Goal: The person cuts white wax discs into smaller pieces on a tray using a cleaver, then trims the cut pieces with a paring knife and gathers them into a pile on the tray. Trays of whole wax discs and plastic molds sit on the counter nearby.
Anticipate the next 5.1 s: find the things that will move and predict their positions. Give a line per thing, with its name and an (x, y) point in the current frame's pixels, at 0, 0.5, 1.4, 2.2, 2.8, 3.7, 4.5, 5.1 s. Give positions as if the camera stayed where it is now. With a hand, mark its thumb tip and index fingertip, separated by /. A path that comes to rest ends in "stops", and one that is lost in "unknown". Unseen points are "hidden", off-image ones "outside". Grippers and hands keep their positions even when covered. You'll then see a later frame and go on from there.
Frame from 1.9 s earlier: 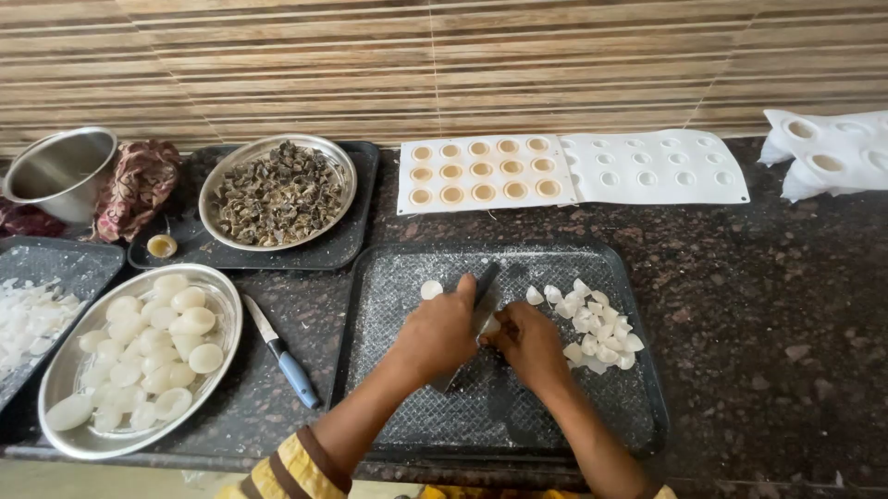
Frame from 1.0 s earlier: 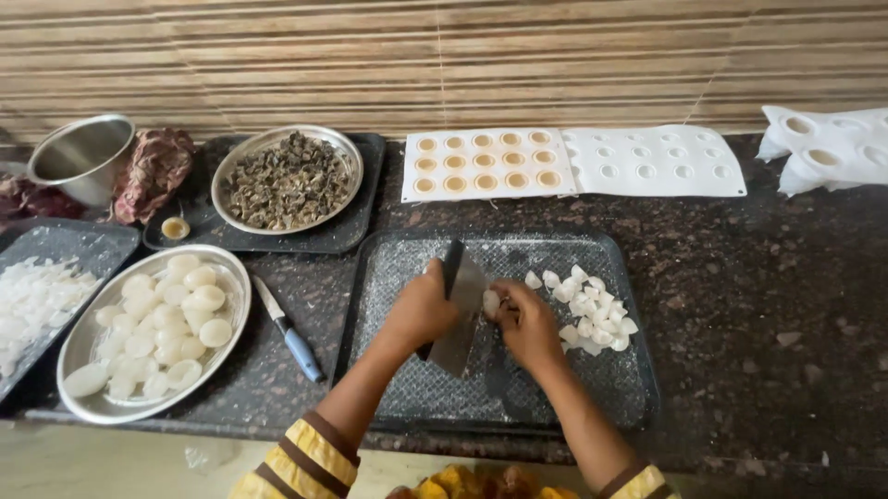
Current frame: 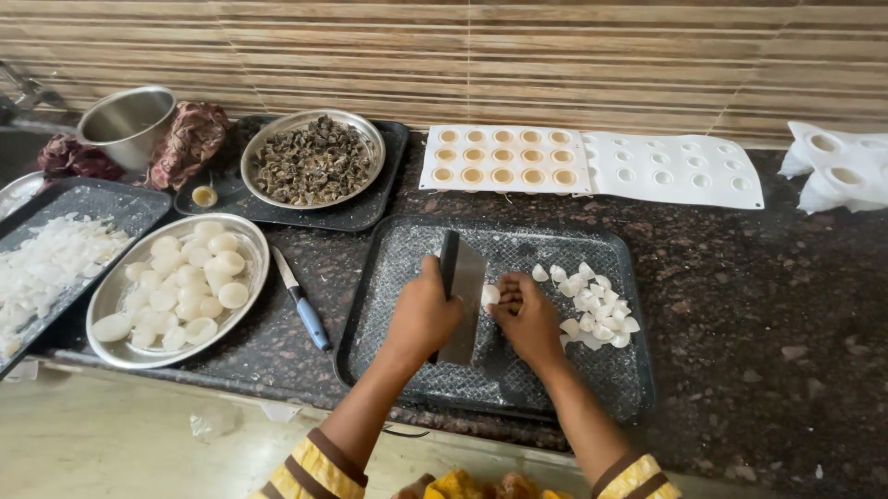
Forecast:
steel scraper-style cleaver with black handle: (461, 298) (452, 291) (475, 275) (478, 272) (484, 266) (485, 263) (492, 255) (498, 250)
small white wax piece: (490, 295) (487, 291) (493, 287) (496, 284) stops
left hand: (451, 298)/(433, 273) (446, 291)/(433, 270) (464, 285)/(457, 263) (473, 275)/(465, 250) (477, 280)/(467, 250) (477, 277)/(463, 259) (486, 285)/(477, 257) (489, 281)/(480, 255)
right hand: (488, 305)/(501, 279) (479, 303)/(491, 284) (487, 298)/(495, 277) (495, 291)/(499, 274) (508, 295)/(505, 273) (497, 296)/(501, 272) (505, 292)/(506, 279) (505, 290)/(509, 276)

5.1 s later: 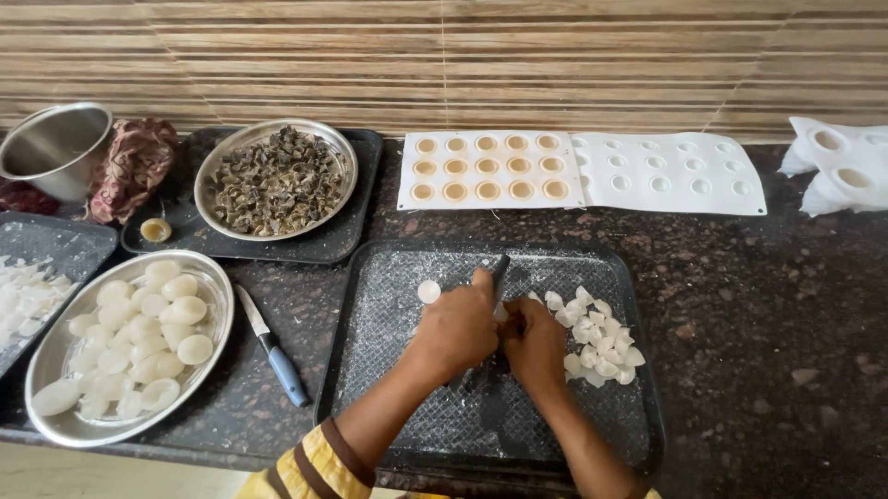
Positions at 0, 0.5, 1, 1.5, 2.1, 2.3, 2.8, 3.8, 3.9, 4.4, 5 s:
steel scraper-style cleaver with black handle: (497, 288) (494, 297) (456, 306) (485, 308) (499, 300) (502, 297) (510, 298) (495, 294) (493, 298) (491, 285) (472, 296)
left hand: (488, 325)/(477, 294) (479, 319)/(471, 291) (446, 317)/(435, 281) (462, 333)/(464, 312) (474, 340)/(475, 315) (470, 343)/(474, 321) (481, 345)/(484, 327) (476, 340)/(473, 312) (473, 336)/(469, 309) (470, 323)/(468, 300) (463, 302)/(452, 281)

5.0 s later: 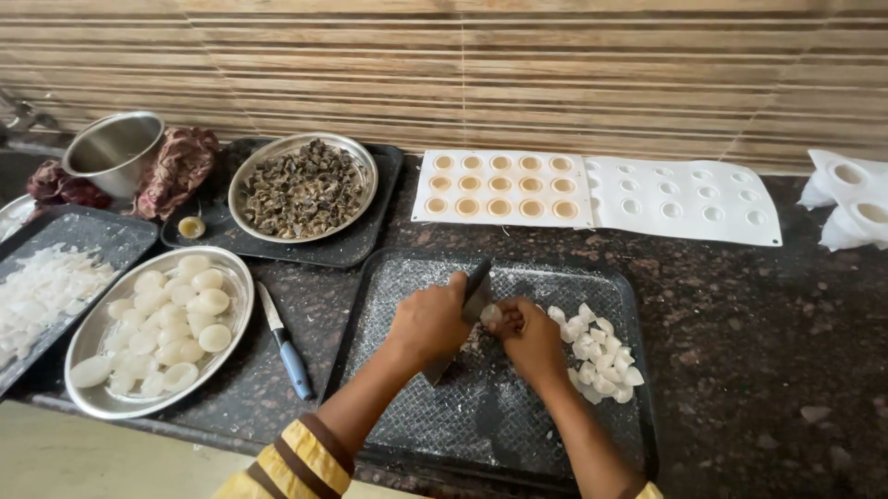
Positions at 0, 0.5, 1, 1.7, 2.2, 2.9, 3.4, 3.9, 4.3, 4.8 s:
steel scraper-style cleaver with black handle: (473, 305) (430, 314) (434, 319) (425, 342) (408, 355) (413, 335) (465, 297) (539, 311) (516, 318) (502, 323)
small white wax piece: (490, 316) (491, 316) (489, 316) (478, 313) (478, 313) (478, 313) (478, 313) (478, 313) (462, 318) (451, 310)
left hand: (464, 310)/(455, 290) (426, 317)/(407, 279) (430, 318)/(407, 297) (421, 341)/(397, 320) (404, 353)/(378, 340) (412, 329)/(388, 317) (493, 336)/(464, 303) (474, 339)/(466, 309) (471, 324)/(479, 306) (466, 317)/(467, 304)
right hand: (497, 321)/(499, 310) (498, 321)/(502, 310) (498, 310)/(496, 303) (469, 322)/(467, 312) (485, 296)/(483, 285) (457, 314)/(468, 272) (461, 365)/(455, 308) (534, 352)/(540, 301) (506, 353)/(522, 323) (503, 353)/(516, 321)

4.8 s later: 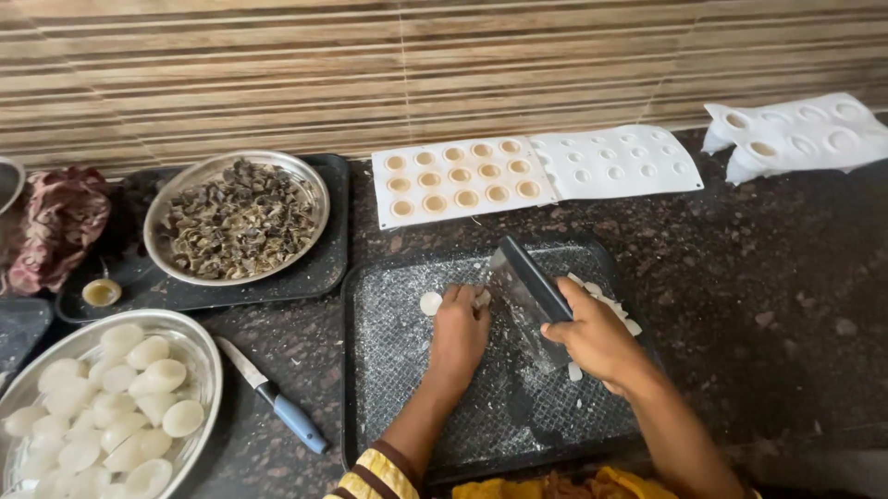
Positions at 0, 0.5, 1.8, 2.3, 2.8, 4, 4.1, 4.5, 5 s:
steel scraper-style cleaver with black handle: (529, 299) (522, 289) (499, 256) (498, 256) (531, 306) (498, 273) stops
small white wax piece: (481, 298) (486, 293) (492, 289) (490, 292) (488, 309) (493, 303) (496, 304) (501, 304) (502, 313)
left hand: (484, 303)/(480, 290) (487, 304)/(486, 293) (492, 295)/(489, 289) (491, 298)/(483, 292) (487, 315)/(480, 300) (486, 310)/(490, 296) (492, 308)/(488, 296) (495, 312)/(490, 300) (502, 316)/(491, 312)
right hand: (541, 328)/(539, 294) (530, 301)/(536, 284) (511, 271)/(523, 243) (509, 273)/(522, 244) (536, 313)/(550, 279) (515, 290)/(524, 263) (513, 290)/(522, 262) stops

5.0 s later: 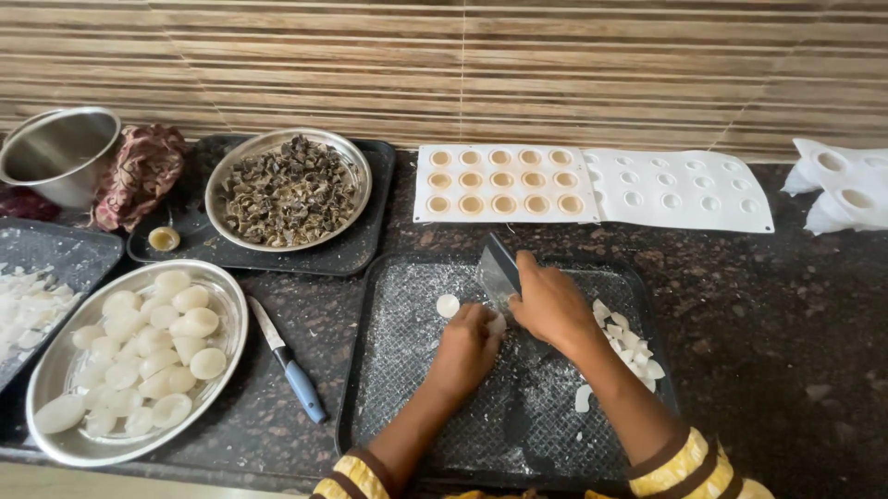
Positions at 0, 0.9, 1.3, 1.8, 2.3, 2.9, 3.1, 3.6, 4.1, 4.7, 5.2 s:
steel scraper-style cleaver with black handle: (501, 279) (525, 318) (524, 298) (508, 282) (507, 273) (530, 300) (517, 309) (516, 305) (504, 279) (496, 271) (482, 266)
small white wax piece: (495, 323) (489, 319) (497, 317) (499, 313) (503, 313) (493, 322) (485, 318) (490, 316) (492, 310) stops
right hand: (513, 299)/(527, 270) (534, 335)/(552, 307) (537, 318)/(548, 285) (529, 298)/(533, 270) (522, 298)/(532, 272) (539, 315)/(561, 282) (526, 328)/(549, 292) (528, 322)/(545, 299) (520, 304)/(531, 279) (512, 298)/(522, 272) (507, 291)/(509, 275)

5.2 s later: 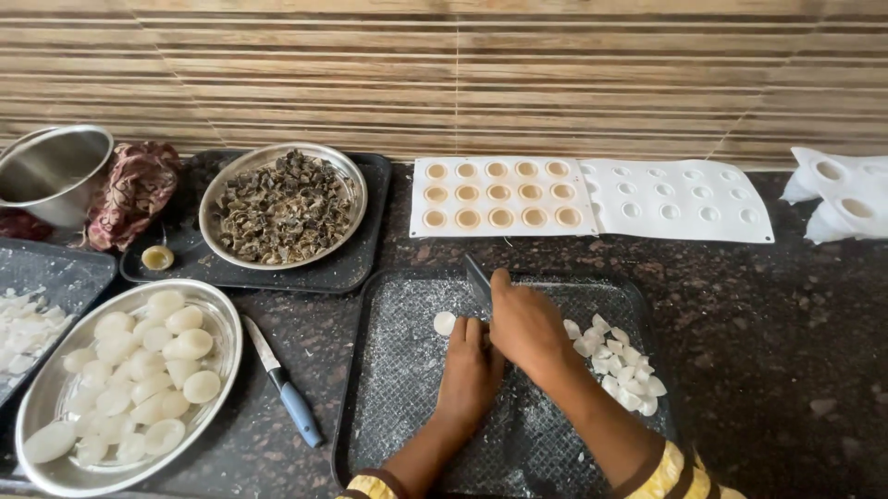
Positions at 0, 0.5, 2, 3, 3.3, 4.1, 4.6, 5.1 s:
steel scraper-style cleaver with black handle: (480, 284) (540, 313) (493, 283) (480, 276) (478, 281) (547, 308) (524, 331) (488, 292)
left hand: (497, 348)/(486, 334) (492, 331)/(492, 314) (499, 325)/(498, 313) (503, 325)/(495, 314) (520, 351)/(520, 344) (499, 342)/(491, 330) stops
right hand: (506, 309)/(508, 294) (548, 330)/(573, 310) (520, 300)/(517, 273) (505, 293)/(507, 270) (507, 298)/(507, 278) (557, 323)/(578, 293) (533, 352)/(552, 321) (511, 323)/(515, 294)

